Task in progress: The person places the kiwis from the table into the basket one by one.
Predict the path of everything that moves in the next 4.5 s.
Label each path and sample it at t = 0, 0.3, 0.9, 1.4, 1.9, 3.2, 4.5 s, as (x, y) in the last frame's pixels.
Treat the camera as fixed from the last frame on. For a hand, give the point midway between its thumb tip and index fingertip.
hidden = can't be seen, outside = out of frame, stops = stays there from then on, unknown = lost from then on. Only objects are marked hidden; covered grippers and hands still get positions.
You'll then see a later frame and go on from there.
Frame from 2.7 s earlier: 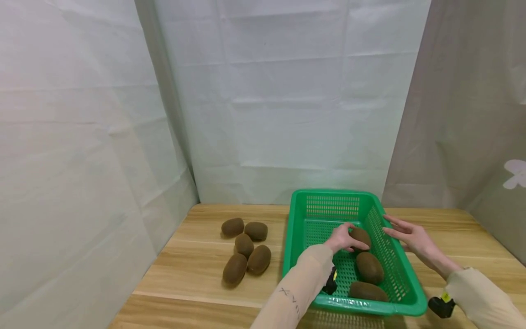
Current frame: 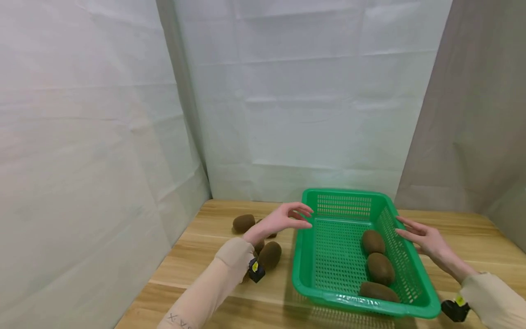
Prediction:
brown kiwi: hidden (246, 264) (246, 264) (246, 264) (246, 264) (251, 256) (302, 224)
left hand: (303, 220) (285, 221) (252, 235) (236, 252) (238, 258) (242, 257) (294, 223)

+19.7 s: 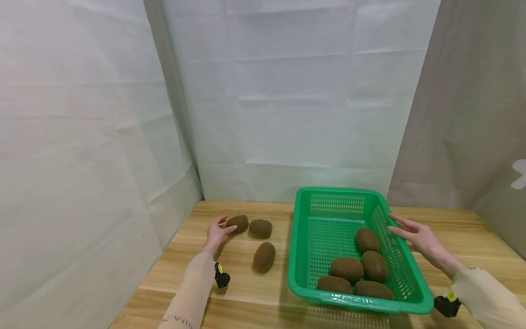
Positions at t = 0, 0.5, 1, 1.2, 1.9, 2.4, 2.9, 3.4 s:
brown kiwi: (237, 225) (236, 225) (235, 225) (232, 225) (233, 216) (250, 207) (272, 200) (295, 200)
left hand: (222, 222) (224, 225) (223, 226) (220, 226) (221, 218) (236, 208) (258, 201) (283, 201)

